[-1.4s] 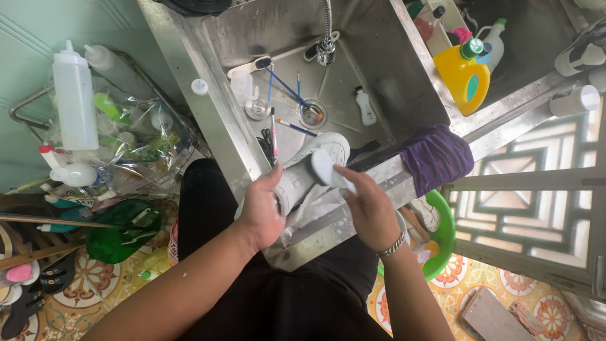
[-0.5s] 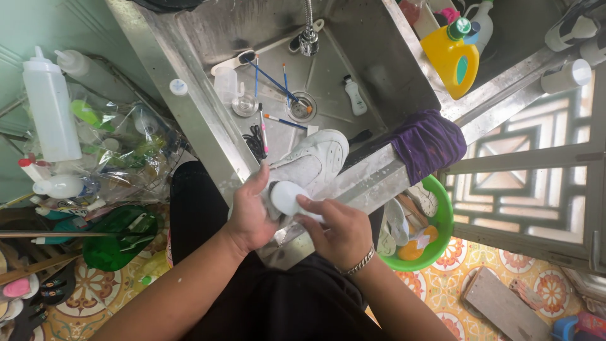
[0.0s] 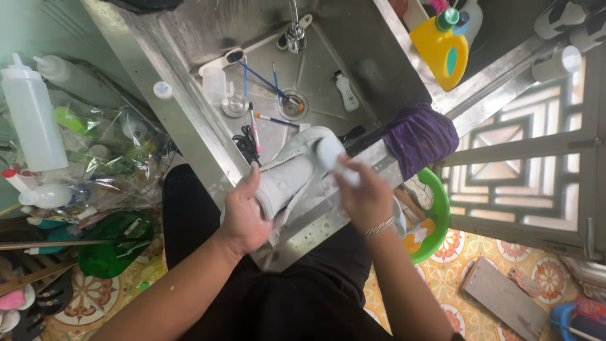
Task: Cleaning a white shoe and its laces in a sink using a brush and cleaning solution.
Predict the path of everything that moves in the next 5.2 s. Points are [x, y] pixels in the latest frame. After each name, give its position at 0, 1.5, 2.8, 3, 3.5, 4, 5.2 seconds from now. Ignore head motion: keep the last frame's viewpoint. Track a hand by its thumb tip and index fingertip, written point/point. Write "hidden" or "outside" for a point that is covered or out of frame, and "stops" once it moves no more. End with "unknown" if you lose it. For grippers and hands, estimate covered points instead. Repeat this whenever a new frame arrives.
white sneaker: [289, 174] [290, 173] [297, 164] [289, 170] [290, 166] [287, 166] [285, 169]
white round-headed scrub brush: [336, 159] [346, 153] [291, 184] [330, 155] [281, 205] [301, 180] [320, 152]
left hand: [254, 162]/[289, 159] [254, 161]/[288, 159] [249, 158]/[290, 158] [250, 160]/[291, 159] [240, 156]/[286, 160] stops
right hand: [336, 173]/[343, 162] [342, 165]/[352, 155] [300, 202]/[303, 181] [328, 167]/[337, 152] [290, 224]/[290, 204] [309, 193]/[311, 177] [323, 164]/[329, 149]

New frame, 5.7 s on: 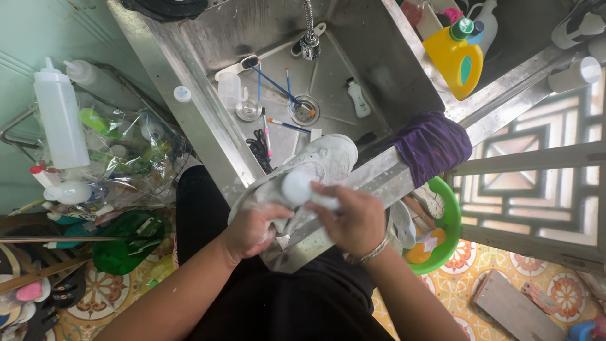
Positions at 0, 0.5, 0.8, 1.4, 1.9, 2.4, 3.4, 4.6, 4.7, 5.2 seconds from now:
white sneaker: [298, 178] [301, 184] [300, 185] [301, 189] [252, 179] [257, 166] [279, 174] [285, 168] [287, 170] [283, 174]
white round-headed scrub brush: [306, 191] [298, 200] [294, 204] [283, 223] [348, 139] [332, 146] [300, 160] [272, 210] [308, 184] [334, 153]
left hand: [290, 223]/[298, 212] [298, 215]/[309, 189] [304, 220]/[314, 203] [303, 236]/[312, 204] [258, 209]/[264, 181] [197, 160]/[256, 151] [207, 157]/[288, 155] [238, 158]/[283, 160] [244, 161]/[282, 155] [243, 162]/[283, 159]
right hand: [308, 207]/[317, 188] [305, 214]/[310, 194] [305, 222]/[303, 199] [292, 241]/[291, 217] [336, 158]/[349, 140] [297, 174]/[296, 167] [292, 181]/[301, 163] [289, 215]/[298, 192] [309, 196]/[318, 178] [328, 173]/[340, 159]

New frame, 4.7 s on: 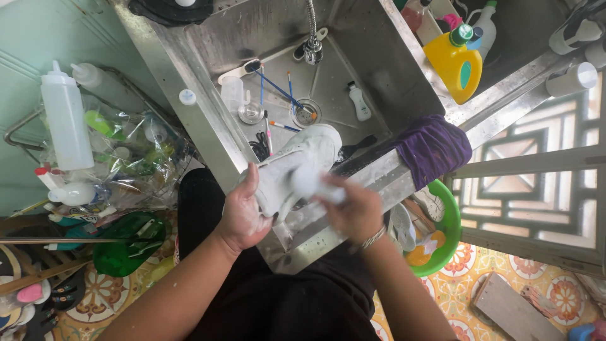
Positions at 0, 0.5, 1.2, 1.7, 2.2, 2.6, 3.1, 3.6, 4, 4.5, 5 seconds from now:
white sneaker: [294, 170] [290, 175] [285, 198] [291, 204] [293, 199] [298, 199] [297, 198] [298, 198] [297, 201] [301, 194] [296, 197]
white round-headed scrub brush: [313, 185] [340, 155] [333, 184] [371, 179] [311, 206] [329, 197] [320, 202] [333, 193] [313, 185] [260, 229] [349, 173]
left hand: [252, 162]/[289, 156] [251, 163]/[289, 160] [319, 222]/[329, 215] [322, 237]/[327, 222] [328, 246]/[309, 226] [333, 243]/[321, 237] [333, 245]/[327, 228] [334, 250]/[328, 230] [335, 251]/[322, 232] [335, 250]/[320, 220] [337, 249]/[323, 214]
right hand: [315, 197]/[323, 179] [333, 174]/[345, 161] [337, 197]/[348, 185] [359, 194]/[370, 185] [324, 214]/[331, 194] [334, 208]/[338, 189] [328, 215]/[334, 198] [332, 211]/[338, 192] [307, 204]/[313, 183] [279, 239]/[276, 214] [340, 190]/[349, 176]

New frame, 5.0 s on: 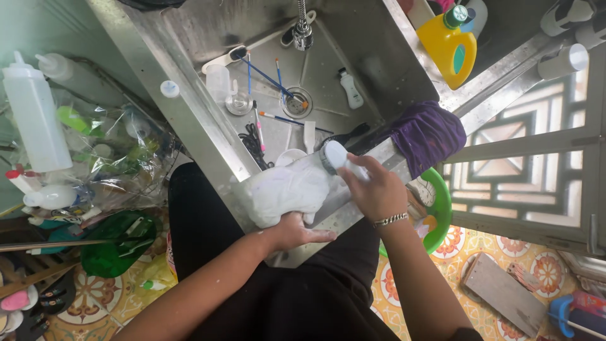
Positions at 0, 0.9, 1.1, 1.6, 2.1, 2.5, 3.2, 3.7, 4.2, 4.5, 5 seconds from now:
white sneaker: [289, 188] [289, 185] [287, 184] [308, 178] [298, 178] [301, 179] [297, 179] [299, 178] [300, 181] [299, 179] [294, 183]
white round-headed scrub brush: [343, 160] [317, 200] [317, 189] [336, 183] [304, 204] [280, 215] [317, 194] [301, 210] [330, 186] [326, 190] [334, 174]
left hand: [333, 238]/[317, 203] [326, 242]/[320, 204] [322, 237]/[315, 197] [276, 196]/[307, 184] [232, 174]/[300, 166] [217, 177]/[303, 180] [269, 178]/[299, 171] [265, 174]/[304, 176] [263, 172]/[301, 166] [260, 174]/[297, 169] [252, 176]/[290, 172]
right hand: [334, 179]/[343, 164] [322, 209]/[329, 191] [326, 202]/[333, 187] [334, 196]/[345, 178] [311, 215]/[316, 190] [296, 225]/[300, 197] [324, 207]/[329, 185] [314, 220]/[316, 196] [332, 200]/[338, 182] [328, 199]/[339, 180] [335, 187]/[346, 175]

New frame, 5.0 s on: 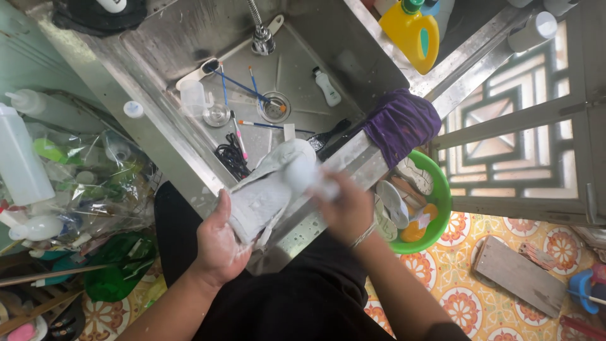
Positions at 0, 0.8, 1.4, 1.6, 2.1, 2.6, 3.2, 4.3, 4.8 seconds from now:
white sneaker: [268, 191] [259, 172] [246, 149] [278, 151] [249, 154] [189, 128] [214, 117] [304, 144] [302, 142]
white round-headed scrub brush: [309, 178] [328, 160] [307, 168] [322, 161] [298, 151] [269, 161] [290, 149] [312, 188] [327, 172]
left hand: [223, 190]/[263, 181] [201, 187]/[241, 164] [194, 195]/[266, 163] [254, 217]/[285, 186] [228, 181]/[259, 175] [158, 136]/[208, 127] [195, 131]/[237, 127] [298, 150]/[303, 142] [298, 150]/[301, 142]
right hand: [310, 191]/[321, 177] [316, 182]/[331, 164] [285, 207]/[285, 180] [288, 202]/[291, 167] [280, 199]/[284, 164] [283, 170]/[282, 165] [310, 169]/[293, 141] [316, 204]/[312, 186] [330, 189]/[331, 171]

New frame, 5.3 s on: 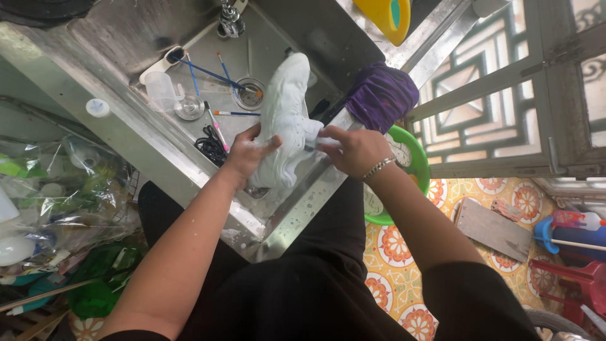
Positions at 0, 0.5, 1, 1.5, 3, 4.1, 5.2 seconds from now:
white round-headed scrub brush: [317, 139] [306, 170] [306, 169] [323, 154] [299, 175] [302, 185] [291, 179]
left hand: [280, 139]/[281, 126] [282, 144]/[280, 123] [282, 143]/[281, 122] [285, 149]/[281, 122] [283, 148]/[282, 124] [291, 155]/[278, 117] [288, 148]/[285, 123]
right hand: [321, 148]/[323, 136] [317, 184]/[311, 167] [312, 182]/[311, 164] [324, 166]/[326, 150] [304, 187]/[303, 171] [300, 189]/[306, 179] [291, 175]/[291, 178]

